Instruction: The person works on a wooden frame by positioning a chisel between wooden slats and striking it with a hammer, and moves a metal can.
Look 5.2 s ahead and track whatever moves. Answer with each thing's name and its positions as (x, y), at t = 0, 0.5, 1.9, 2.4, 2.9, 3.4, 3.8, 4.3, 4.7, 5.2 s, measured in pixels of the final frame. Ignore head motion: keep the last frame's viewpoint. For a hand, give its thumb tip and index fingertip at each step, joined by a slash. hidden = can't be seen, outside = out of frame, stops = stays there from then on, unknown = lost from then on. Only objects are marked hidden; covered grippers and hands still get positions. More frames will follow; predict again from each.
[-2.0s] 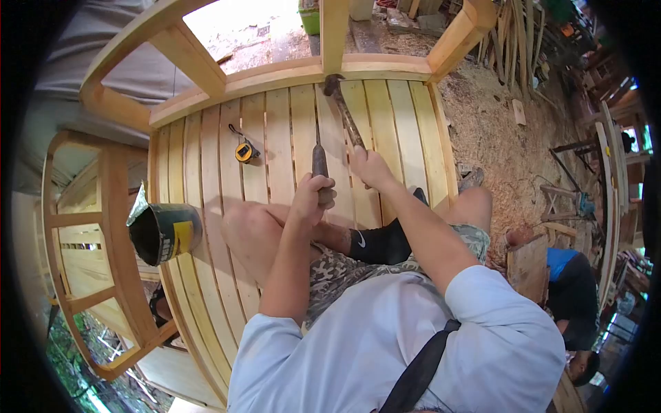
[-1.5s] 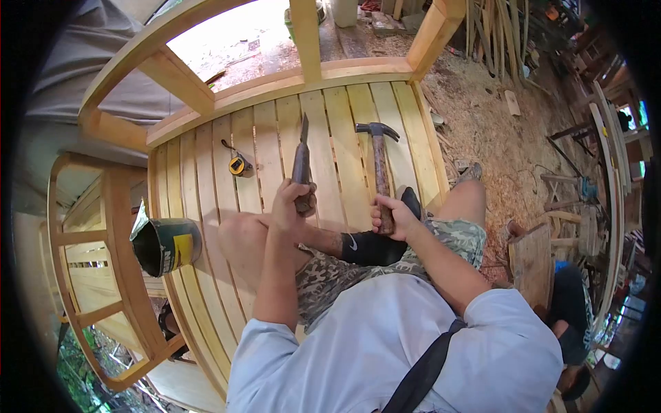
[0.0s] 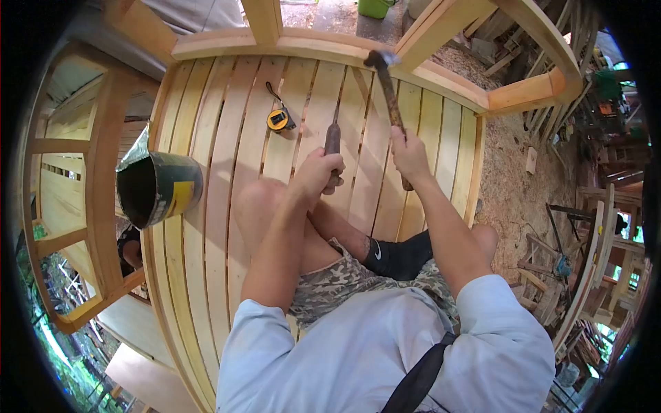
claw hammer with wooden handle: (391, 106) (386, 106) (356, 93) (353, 94) (420, 180) (431, 199) (413, 181) (403, 157) stops
chisel with dark wooden handle: (333, 142) (334, 147) (314, 134) (331, 143) (391, 177) (424, 233) (399, 203) (362, 168) (362, 153) (344, 167)
left hand: (342, 164)/(334, 161) (341, 163)/(335, 159) (340, 160)/(332, 156) (340, 161)/(334, 158) (373, 200)/(366, 195) (396, 215)/(390, 194) (179, 301)/(172, 307) (198, 331)/(206, 336) (200, 325)/(205, 336) (195, 327)/(200, 339)
right hand: (394, 130)/(395, 142) (391, 130)/(395, 141) (365, 111)/(367, 113) (363, 118)/(368, 131) (405, 196)/(405, 212) (415, 212)/(410, 201) (387, 184)/(391, 184) (370, 156)/(376, 161) (377, 158)/(390, 163) (382, 156)/(384, 159)

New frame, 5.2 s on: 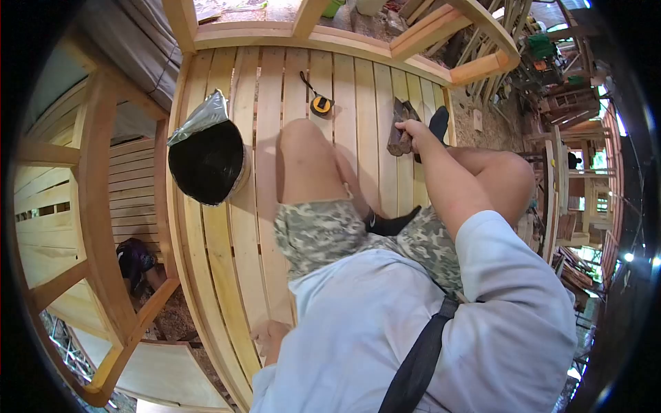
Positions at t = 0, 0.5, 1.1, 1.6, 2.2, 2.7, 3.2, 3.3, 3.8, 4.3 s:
claw hammer with wooden handle: (409, 124) (403, 137) (504, 114) (479, 150) (466, 172) (463, 168) hidden hidden hidden hidden
chisel with dark wooden handle: (397, 126) (393, 133) (413, 143) (413, 143) (413, 143) (401, 142) (316, 92) (278, 86) (178, 137) (186, 102)
green and yellow metal can: (209, 160) (209, 160) (215, 149) (404, 94) (430, 138) (428, 146) stops
left hand: (249, 332)/(255, 344) (245, 336)/(248, 346) (186, 170)/(183, 161) (384, 96)/(385, 87) (411, 129)/(398, 128) (381, 154)/(377, 149) (294, 106)/(288, 102) (261, 104)/(255, 98) (182, 143)/(186, 141) (194, 113)/(198, 113)
right hand: (395, 124)/(395, 126) (391, 136)/(390, 135) (507, 120)/(516, 117) (485, 167)/(485, 164) (467, 188)/(470, 187) (467, 185)/(469, 182) (480, 190)/(483, 189) (484, 192)/(488, 191) (494, 188)/(500, 189) (499, 184)/(506, 186)

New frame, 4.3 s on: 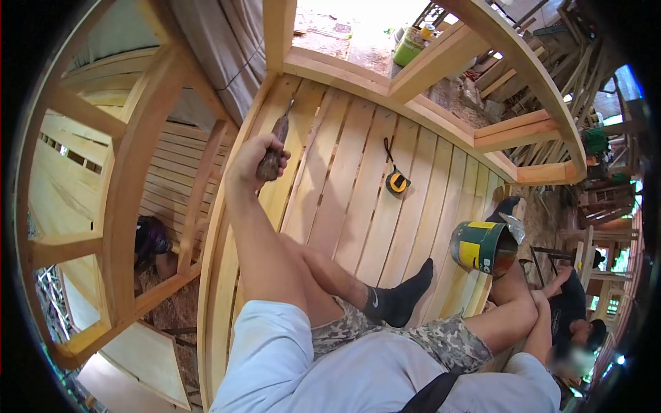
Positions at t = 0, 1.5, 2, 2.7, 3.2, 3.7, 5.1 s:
claw hammer with wooden handle: hidden (386, 212) (414, 198) (400, 204) (380, 224) (375, 225) (354, 193)
chisel with dark wooden handle: (279, 134) (277, 128) (283, 136) (276, 132) (280, 133) (278, 134) (249, 160)
left hand: (278, 145)/(281, 146) (274, 141)/(274, 151) (283, 152)/(281, 159) (287, 152)/(287, 159) (284, 151)/(286, 163) (283, 150)/(287, 163) (307, 157)/(293, 157)
right hand: (533, 289)/(538, 292) (389, 240)/(392, 241) (412, 219)/(418, 221) (396, 243)/(400, 240) (376, 273)/(380, 270) (374, 276)/(379, 267) (352, 227)/(358, 229)

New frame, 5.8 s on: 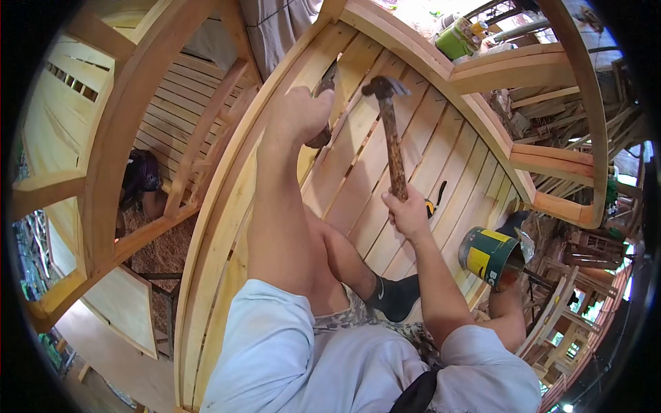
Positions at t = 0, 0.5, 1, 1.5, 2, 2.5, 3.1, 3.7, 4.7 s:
claw hammer with wooden handle: (391, 139) (400, 78) (421, 73) (447, 61) (443, 71) (397, 85) (391, 201) stops
chisel with dark wooden handle: (324, 95) (325, 91) (326, 90) (327, 91) (326, 91) (327, 92) (344, 102) (361, 111) (357, 113)
left hand: (323, 94)/(306, 104) (319, 101)/(308, 113) (320, 100)/(310, 118) (321, 101)/(313, 118) (321, 100)/(311, 117) (325, 105)/(314, 115) (340, 117)/(332, 129) (352, 119)/(345, 130) (348, 119)/(346, 132)
right hand: (384, 196)/(390, 196) (407, 121)/(400, 134) (416, 124)/(407, 132) (433, 122)/(416, 128) (418, 125)/(404, 133) (404, 126)/(398, 135) (392, 243)/(398, 241) stops

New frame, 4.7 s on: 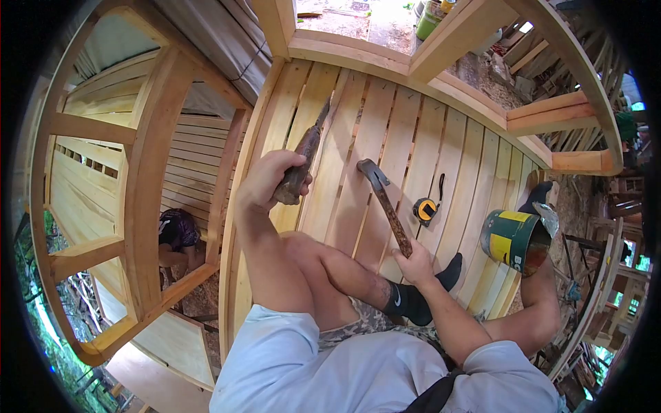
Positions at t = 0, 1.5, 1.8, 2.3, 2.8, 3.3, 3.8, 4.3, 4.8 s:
chisel with dark wooden handle: (308, 147) (330, 136) (331, 134) (333, 135) (337, 135) stops
left hand: (300, 155)/(304, 165) (345, 148)/(340, 151) (345, 146)/(341, 149) (349, 148)/(345, 150) (349, 148)/(348, 152) (347, 149)/(343, 151) stops

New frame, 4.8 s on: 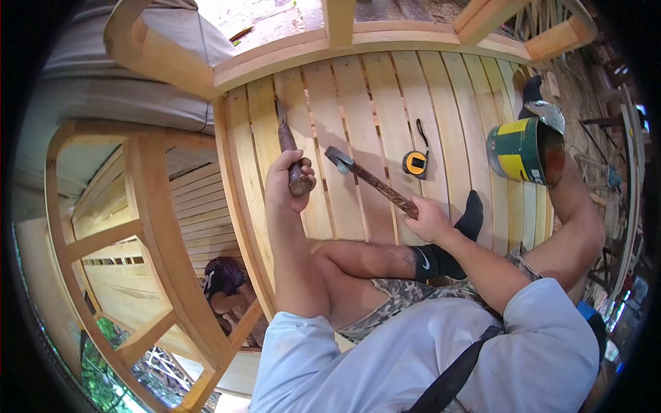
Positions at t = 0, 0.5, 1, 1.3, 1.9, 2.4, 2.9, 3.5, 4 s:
claw hammer with wooden handle: (375, 183) (376, 159) (316, 96) (307, 81) (318, 69) (315, 98) (392, 153) (393, 159) (396, 159)
chisel with dark wooden handle: (288, 141) (285, 143) (286, 142) (286, 142) (285, 143) (284, 143) (271, 144) (312, 138) (342, 138)
left hand: (297, 152)/(296, 155) (304, 150)/(305, 154) (308, 150)/(307, 154) (309, 150)/(308, 155) (306, 153)/(308, 155) (302, 156)/(303, 157) (287, 155)/(288, 156) (320, 153)/(321, 153) (349, 153)/(349, 156)
right hand: (407, 217)/(412, 210) (397, 209)/(405, 207) (346, 126)/(360, 143) (340, 122)/(351, 133) (343, 130)/(349, 137) (345, 127)/(357, 132) (409, 198)/(414, 208) (408, 210)/(416, 208) (408, 209)/(415, 202)

